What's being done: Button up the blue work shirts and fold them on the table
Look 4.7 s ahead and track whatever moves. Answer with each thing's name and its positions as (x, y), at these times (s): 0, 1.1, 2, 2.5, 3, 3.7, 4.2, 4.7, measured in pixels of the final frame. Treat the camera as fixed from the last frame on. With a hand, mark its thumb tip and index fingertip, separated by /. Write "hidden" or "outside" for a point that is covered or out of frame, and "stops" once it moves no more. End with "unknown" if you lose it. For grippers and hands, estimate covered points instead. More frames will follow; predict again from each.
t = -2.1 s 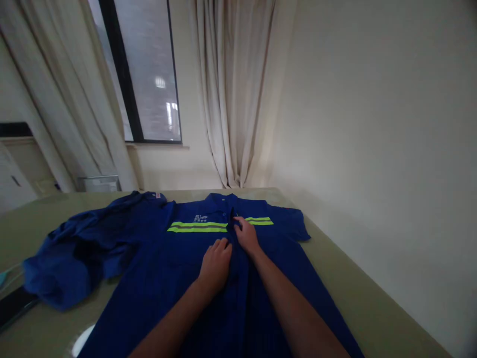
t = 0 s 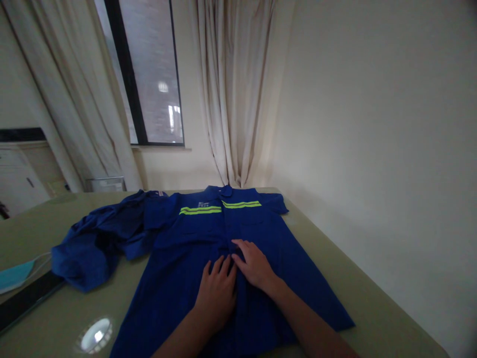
blue work shirt with neon chest stripes: (230, 247) (231, 248) (138, 232) (138, 232) (133, 235) (216, 217) (239, 230) (224, 252)
left hand: (231, 284)/(238, 264) (221, 225)/(223, 226) (205, 246)/(217, 236) (233, 269)/(234, 252) (174, 229)/(175, 213) (208, 176)/(209, 173) (225, 275)/(231, 254) (176, 242)/(175, 255)
right hand: (235, 255)/(231, 242) (278, 220)/(275, 233) (236, 255)/(234, 243) (231, 262)/(229, 245) (236, 255)/(233, 249) (235, 269)/(240, 231) (260, 226)/(248, 229) (278, 242)/(272, 238)

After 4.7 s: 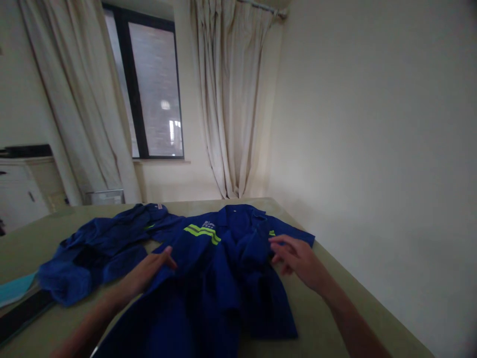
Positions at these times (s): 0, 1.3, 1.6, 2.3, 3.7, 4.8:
blue work shirt with neon chest stripes: (220, 261) (224, 238) (233, 263) (210, 251) (217, 245) (215, 246)
left hand: (174, 252)/(173, 265) (210, 268)/(214, 261) (231, 281)/(234, 279) unknown
right hand: (270, 248)/(266, 246) (270, 247)/(276, 259) (263, 259)/(270, 262) (239, 238)/(245, 236) (233, 251)/(233, 246) (230, 272)/(218, 253)

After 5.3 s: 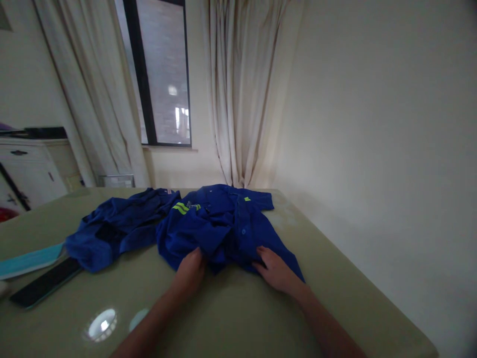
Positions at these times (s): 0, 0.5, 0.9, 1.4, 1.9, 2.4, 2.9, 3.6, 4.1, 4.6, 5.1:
blue work shirt with neon chest stripes: (225, 229) (226, 251) (225, 245) (226, 242) (228, 239) (224, 232) stops
left hand: (205, 253)/(210, 254) (178, 251)/(171, 268) (210, 224)/(206, 224) (215, 203)/(215, 200) (215, 248)/(211, 234) (217, 249)/(212, 242) (205, 274)/(212, 247) (192, 239)/(199, 238) (226, 277)/(230, 281) (210, 249)/(213, 243) (212, 245)/(212, 246)
right hand: (254, 262)/(250, 252) (277, 258)/(284, 264) (244, 211)/(249, 212) (238, 202)/(237, 199) (244, 241)/(247, 231) (243, 220)/(246, 217) (246, 237)/(240, 230) (245, 229)/(249, 236) (232, 244)/(228, 240) (233, 238)/(229, 233) (229, 246)/(224, 241)

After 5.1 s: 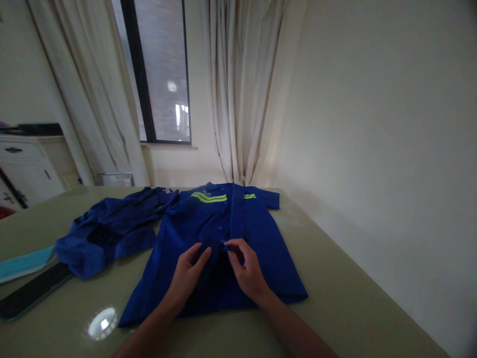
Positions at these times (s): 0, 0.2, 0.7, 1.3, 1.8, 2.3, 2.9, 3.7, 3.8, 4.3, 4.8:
left hand: (213, 249)/(212, 250) (216, 250)/(215, 251) (217, 259)/(220, 257) (221, 266)/(227, 261) (215, 257)/(228, 253) (216, 256)/(221, 253) (218, 260)/(220, 253) (223, 273)/(224, 263) (223, 276)/(224, 271) (214, 281)/(230, 265) (224, 251)/(226, 252)
right hand: (231, 250)/(225, 245) (229, 253)/(225, 250) (227, 251)/(224, 247) (227, 254)/(224, 254) (223, 250)/(222, 253) (219, 254)/(215, 251) (222, 255)/(216, 256) (225, 251)/(227, 264) (231, 245)/(230, 259) (237, 248)/(241, 232) (237, 242)/(239, 231)

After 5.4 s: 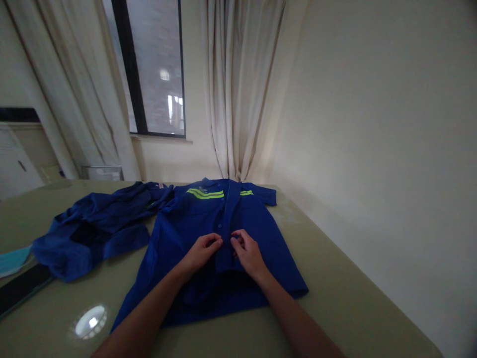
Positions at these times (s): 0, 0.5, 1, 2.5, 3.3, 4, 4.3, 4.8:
left hand: (224, 242)/(224, 245) (218, 246)/(225, 244) (218, 247)/(221, 247) (218, 251)/(226, 247) (219, 247)/(222, 246) (219, 245)/(223, 244) (217, 245)/(222, 242) (219, 241)/(223, 241)
right hand: (230, 239)/(229, 236) (231, 237)/(232, 245) (240, 232)/(235, 233) (232, 242)/(233, 243) (235, 243)/(230, 239) (227, 241)/(226, 242) (228, 246)/(222, 242) (224, 246)/(220, 243)

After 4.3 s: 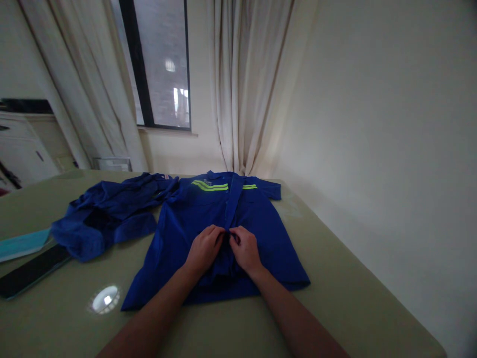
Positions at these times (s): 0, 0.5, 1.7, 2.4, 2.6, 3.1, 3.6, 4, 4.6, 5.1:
left hand: (221, 235)/(226, 233) (222, 232)/(227, 232) (225, 238)/(228, 236) (177, 290)/(191, 267) (168, 285)/(180, 273) (139, 284)/(145, 279) (232, 243)/(224, 241) (228, 251)/(231, 243) (226, 222)/(227, 225) (227, 227)/(231, 225)
right hand: (232, 237)/(226, 233) (228, 237)/(223, 233) (230, 232)/(231, 236) (267, 279)/(258, 265) (268, 272)/(262, 271) (292, 260)/(290, 265) (235, 228)/(240, 228) (232, 220)/(235, 223) (239, 214)/(239, 215) (235, 220)/(237, 221)

